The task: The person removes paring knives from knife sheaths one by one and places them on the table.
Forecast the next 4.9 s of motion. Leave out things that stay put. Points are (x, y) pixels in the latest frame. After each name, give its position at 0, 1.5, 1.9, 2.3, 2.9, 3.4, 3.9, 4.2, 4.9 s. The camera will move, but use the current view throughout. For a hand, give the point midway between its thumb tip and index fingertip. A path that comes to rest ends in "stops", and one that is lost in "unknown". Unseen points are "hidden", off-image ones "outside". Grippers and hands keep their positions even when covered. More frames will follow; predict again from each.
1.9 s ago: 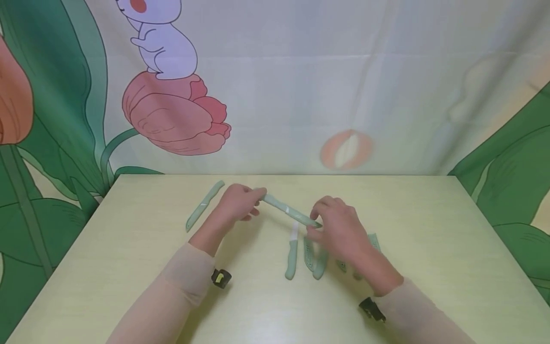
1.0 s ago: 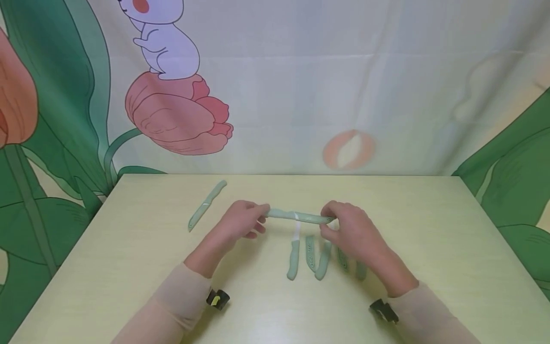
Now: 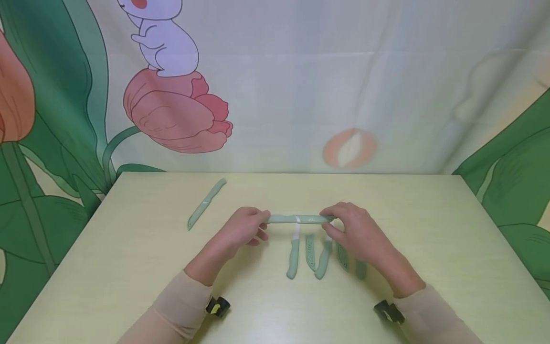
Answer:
green paring knife with white blade: (289, 219) (286, 222) (287, 222) (287, 222) (291, 225) (297, 231) stops
green knife sheath: (315, 220) (311, 222) (311, 222) (311, 223) (314, 225) (317, 232) stops
left hand: (263, 215) (278, 216) (276, 218) (276, 219) (278, 221) (283, 227) stops
right hand: (312, 216) (308, 218) (308, 218) (307, 219) (304, 219) (300, 225) (301, 230) stops

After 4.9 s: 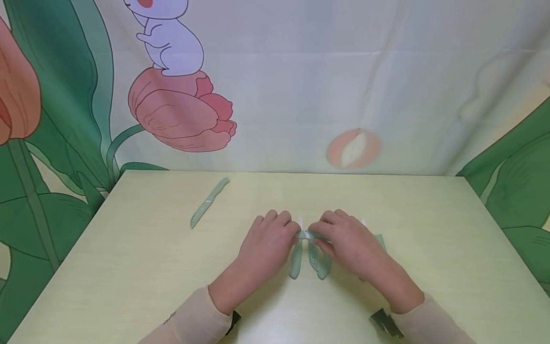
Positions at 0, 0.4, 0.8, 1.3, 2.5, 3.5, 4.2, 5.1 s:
green knife sheath: (318, 235) (319, 235) (320, 234) (321, 234) (322, 232) (326, 233) stops

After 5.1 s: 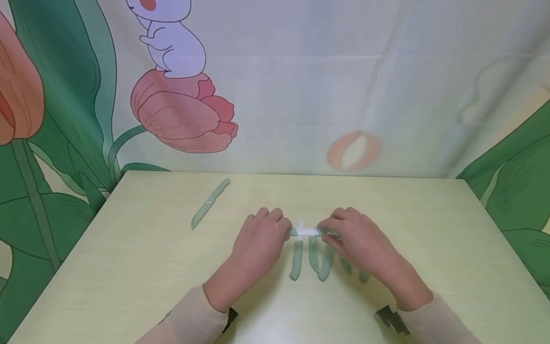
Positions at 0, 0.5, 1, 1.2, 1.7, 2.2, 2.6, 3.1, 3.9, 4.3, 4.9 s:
green paring knife with white blade: (294, 232) (293, 231) (291, 230) (290, 230) (288, 228) (284, 226) (282, 223) (275, 222) (266, 226) (265, 227) (266, 231)
green knife sheath: (330, 233) (331, 232) (333, 231) (334, 231) (334, 230) (334, 229) (331, 228) (322, 229) (298, 227) (287, 230) (279, 238)
left hand: (279, 228) (278, 227) (276, 226) (275, 226) (272, 225) (270, 223) (267, 222) (260, 222) (254, 225) (254, 224) (256, 228)
right hand: (310, 229) (312, 228) (314, 227) (315, 226) (316, 225) (317, 225) (316, 224) (309, 223) (287, 219) (278, 221) (272, 231)

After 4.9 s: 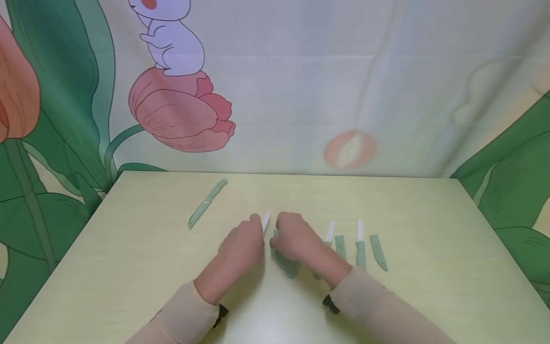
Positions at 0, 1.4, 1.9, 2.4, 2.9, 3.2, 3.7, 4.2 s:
green paring knife with white blade: (264, 229) (272, 219) (271, 220) (271, 236) stops
green knife sheath: (277, 237) hidden hidden (280, 255) stops
left hand: (254, 227) (262, 229) (260, 229) (254, 222) (249, 217) (242, 211) (227, 195) (219, 183)

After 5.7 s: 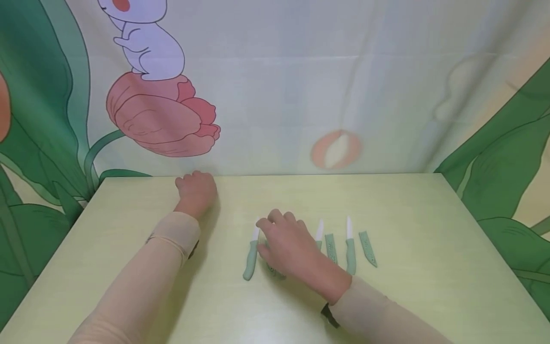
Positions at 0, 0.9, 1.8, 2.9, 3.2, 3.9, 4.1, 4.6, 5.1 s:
green paring knife in sheath: hidden (217, 225) (229, 227) (245, 214) (253, 213) (270, 219) (276, 221) (284, 223) (289, 224)
left hand: (208, 185) (212, 199) (216, 203) (225, 192) (229, 193) (241, 204) (243, 208) (250, 215) (257, 220)
right hand: (256, 227) (238, 231) (241, 237) (259, 228) (267, 225) (286, 223) (290, 223) (299, 220) (304, 219)

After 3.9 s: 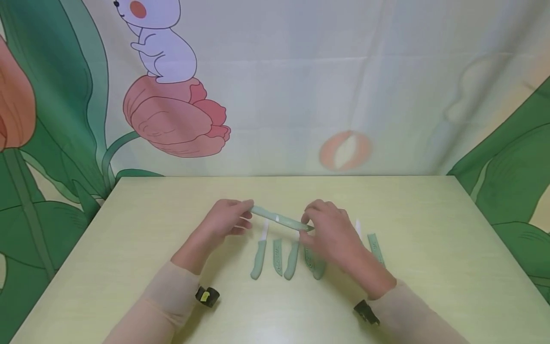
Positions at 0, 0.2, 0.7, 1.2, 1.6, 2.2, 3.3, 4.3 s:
green paring knife in sheath: (278, 219) (284, 221) (292, 222) (297, 224) (297, 224) (297, 224) (292, 229) (292, 231)
left hand: (250, 204) (252, 208) (258, 215) (265, 220) (265, 221) (265, 212) (276, 225) (274, 229)
right hand: (294, 223) (298, 223) (307, 220) (312, 219) (310, 220) (309, 220) (304, 224) (304, 227)

